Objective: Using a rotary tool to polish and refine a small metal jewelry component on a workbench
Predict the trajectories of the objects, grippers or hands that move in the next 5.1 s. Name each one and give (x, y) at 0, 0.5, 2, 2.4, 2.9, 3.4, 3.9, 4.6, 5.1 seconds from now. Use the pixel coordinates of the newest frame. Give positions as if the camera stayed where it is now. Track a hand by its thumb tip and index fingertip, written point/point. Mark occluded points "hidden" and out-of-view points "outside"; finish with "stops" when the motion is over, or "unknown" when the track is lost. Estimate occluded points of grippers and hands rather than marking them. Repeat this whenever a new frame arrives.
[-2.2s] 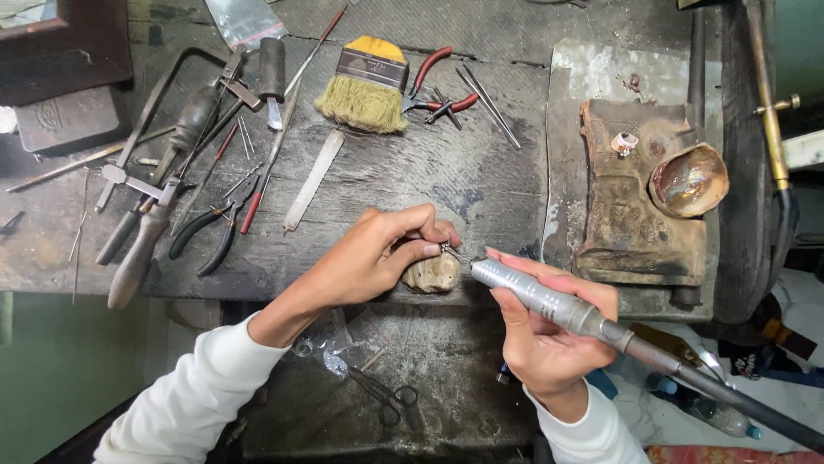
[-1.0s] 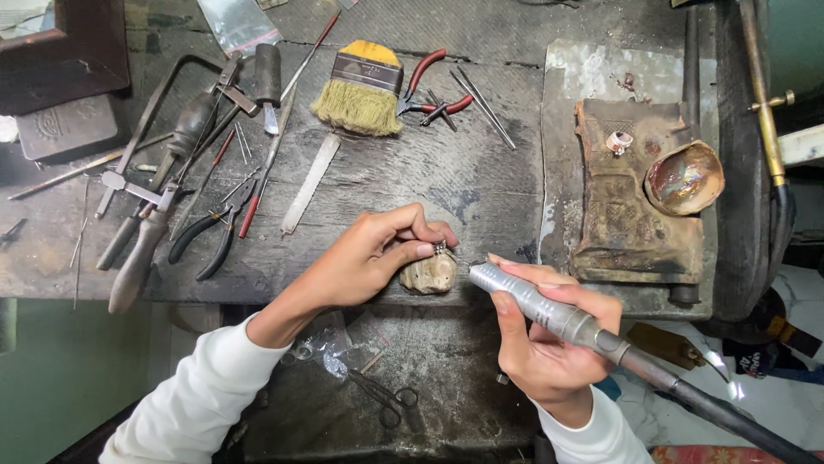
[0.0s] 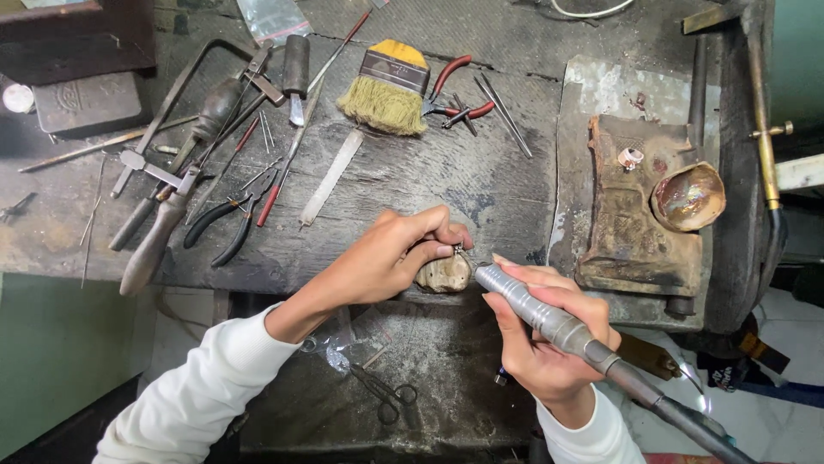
silver rotary tool handpiece: (546, 317) (552, 304) (576, 310) (576, 310) (573, 301) (575, 299) (573, 299) (577, 297) (564, 300)
small metal ring: (457, 249) (457, 250) (458, 241) (457, 235) (446, 223) (449, 229) (450, 228) (454, 242) (458, 248)
left hand: (449, 243)/(441, 251) (451, 245)/(453, 250) (451, 238)/(462, 233) (450, 237)/(463, 224) (437, 215)/(457, 207) (446, 240)/(465, 211) (446, 237)/(460, 217) (446, 240)/(464, 226) (449, 246)/(449, 250)
right hand: (492, 296)/(537, 293) (493, 289)/(539, 282) (532, 293)/(586, 293) (539, 290)/(590, 293) (535, 287)/(588, 289) (538, 284)/(592, 286) (538, 283)/(593, 285) (541, 281)/(606, 277) (526, 286)/(588, 293)

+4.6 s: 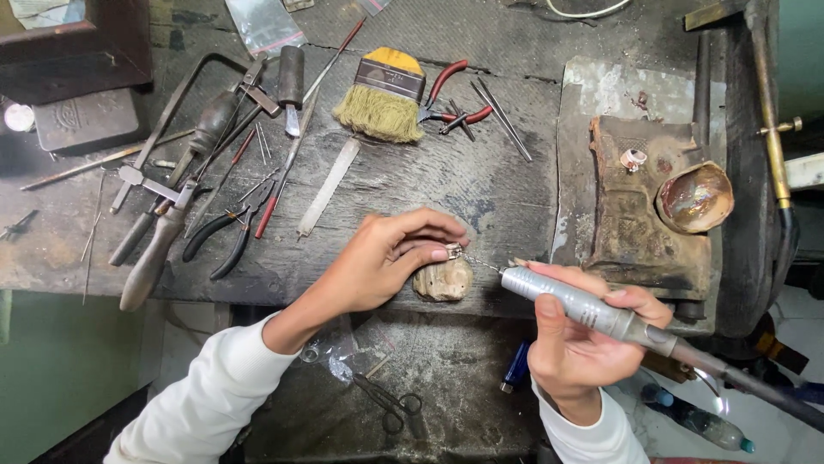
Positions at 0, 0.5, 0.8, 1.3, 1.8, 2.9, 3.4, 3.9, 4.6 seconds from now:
silver rotary tool handpiece: (579, 307) (566, 309) (559, 318) (556, 315) (588, 328) (579, 318) (578, 318) (580, 318) (575, 310)
small metal ring: (453, 251) (457, 257) (457, 258) (458, 260) (457, 258) (449, 235) (444, 234) (454, 251) (457, 254)
left hand: (445, 249)/(463, 234) (448, 255)/(448, 259) (448, 254)/(444, 259) (450, 255)/(443, 263) (447, 255)/(443, 258) (438, 233)/(456, 221) (436, 228)/(452, 224) (443, 248)/(465, 243) (448, 257)/(454, 256)
right hand: (543, 290)/(609, 286) (527, 296)/(591, 303) (508, 299)/(574, 310) (499, 297)/(564, 299) (539, 299)/(618, 323) (540, 301)/(606, 316) (539, 300)/(606, 313) (540, 301)/(607, 314) (533, 296)/(596, 305)

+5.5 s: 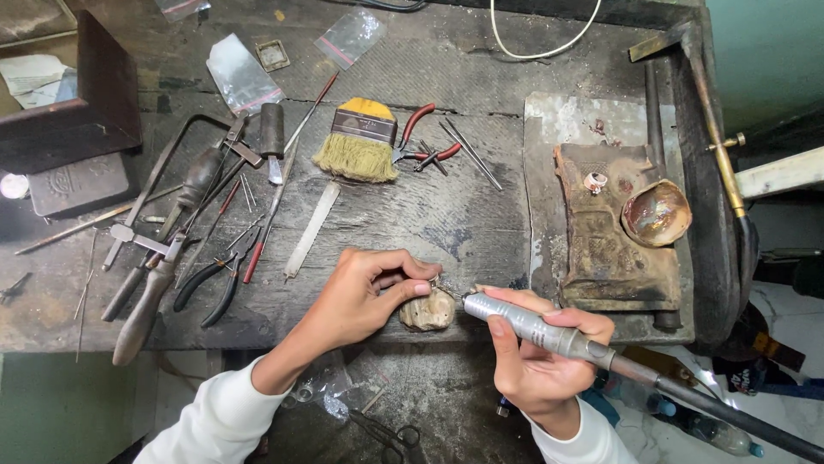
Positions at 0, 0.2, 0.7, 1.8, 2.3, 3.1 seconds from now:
silver rotary tool handpiece: (536, 329) (534, 330) (536, 330) (526, 326) (526, 322) (524, 314)
right hand: (497, 320)/(554, 320) (495, 318)/(554, 321) (495, 320)/(554, 320) (477, 315)/(499, 295) (474, 310)/(487, 292) (473, 306)/(486, 290)

